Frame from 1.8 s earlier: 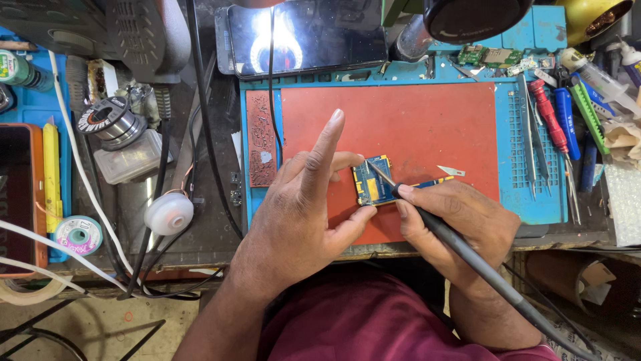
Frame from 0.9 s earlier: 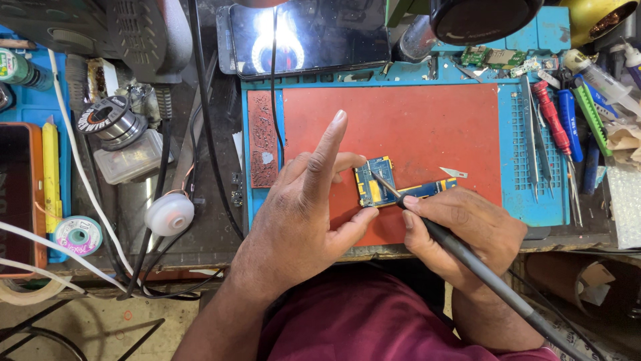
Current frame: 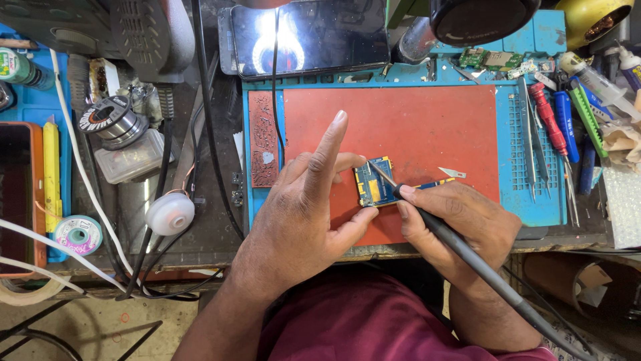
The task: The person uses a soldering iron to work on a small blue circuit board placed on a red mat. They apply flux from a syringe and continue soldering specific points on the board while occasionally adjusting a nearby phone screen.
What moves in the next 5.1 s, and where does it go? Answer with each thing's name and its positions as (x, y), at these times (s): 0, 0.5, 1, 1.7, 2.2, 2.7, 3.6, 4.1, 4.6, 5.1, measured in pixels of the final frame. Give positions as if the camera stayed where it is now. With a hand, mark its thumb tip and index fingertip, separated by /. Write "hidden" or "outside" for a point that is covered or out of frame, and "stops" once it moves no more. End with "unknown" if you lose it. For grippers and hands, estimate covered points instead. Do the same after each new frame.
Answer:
black soldering iron: (469, 255) (471, 259) (474, 265) (473, 263) (471, 258) (469, 257) (473, 267) (480, 263) (503, 237) (493, 225)
right hand: (402, 204)/(412, 189) (401, 206)/(411, 195) (404, 210)/(414, 200) (403, 209)/(413, 198) (401, 206)/(412, 192) (401, 205)/(409, 191) (405, 214)/(414, 201) (414, 207)/(425, 192) (426, 197)/(438, 178) (412, 186)/(421, 175)

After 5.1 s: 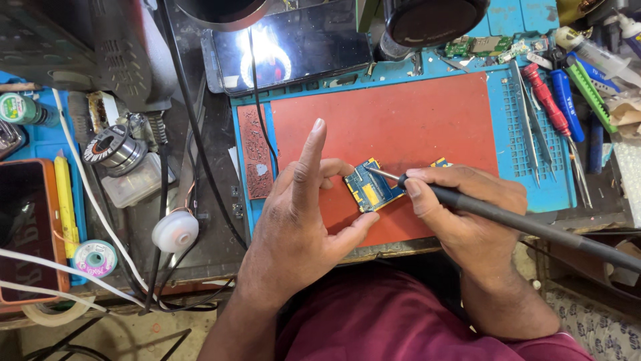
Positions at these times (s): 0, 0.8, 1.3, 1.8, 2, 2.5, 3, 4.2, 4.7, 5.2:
black soldering iron: (498, 215) (494, 216) (495, 213) (495, 213) (495, 213) (489, 216) (501, 234) (475, 246) stops
right hand: (412, 181)/(420, 169) (410, 183)/(416, 171) (411, 178)/(417, 166) (411, 179)/(417, 167) (410, 178)/(416, 166) (406, 181)/(412, 170) (429, 187)/(430, 172) (406, 203)/(416, 186) stops

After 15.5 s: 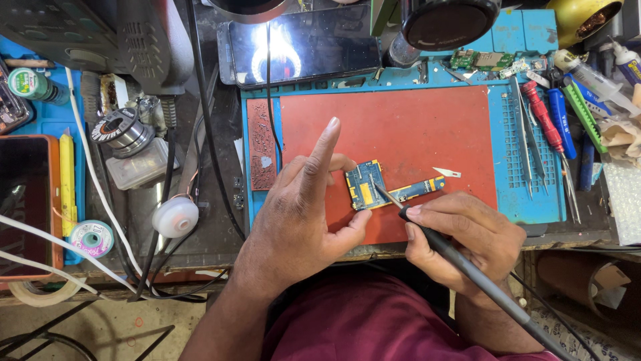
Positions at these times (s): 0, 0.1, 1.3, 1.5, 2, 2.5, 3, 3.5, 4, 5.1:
black soldering iron: (470, 272) (470, 272) (470, 277) (471, 278) (472, 280) (473, 282) (474, 283) (514, 285) outside outside
blue L-shaped circuit board: (375, 190) (375, 190) (374, 189) (374, 189) (374, 188) (374, 188) (374, 189) (351, 192) (340, 190) (370, 188)
left hand: (367, 217)/(330, 118) (365, 216)/(330, 119) (365, 216)/(330, 119) (365, 216)/(330, 118) (365, 215)/(330, 117) (365, 214)/(329, 116) (365, 214)/(330, 115) (337, 214)/(295, 126) (321, 211)/(280, 127) (356, 210)/(324, 120)
right hand: (408, 220)/(418, 209) (408, 220)/(417, 211) (412, 229)/(418, 216) (413, 229)/(419, 217) (415, 233)/(419, 220) (416, 235)/(421, 223) (416, 240)/(423, 226) (477, 261)/(480, 232) (615, 154)/outside (627, 87)/outside

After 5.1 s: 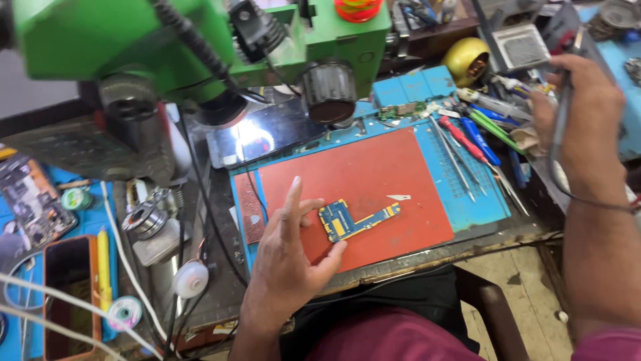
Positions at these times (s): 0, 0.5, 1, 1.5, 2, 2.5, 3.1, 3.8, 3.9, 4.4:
black soldering iron: (563, 105) (527, 165) (485, 235) (436, 316) (442, 314) (436, 318) (439, 313) (436, 308) stops
purple-labelled flux syringe: (516, 86) (503, 141) (484, 225) (362, 281) (369, 271) (367, 270) (363, 264) (357, 261) stops
left hand: (341, 245)/(295, 177) (357, 244)/(303, 171) (390, 283)/(358, 231) (382, 314)/(349, 267) outside/(379, 282) outside/(363, 261) (430, 353)/(386, 274) (426, 341)/(385, 273) stops

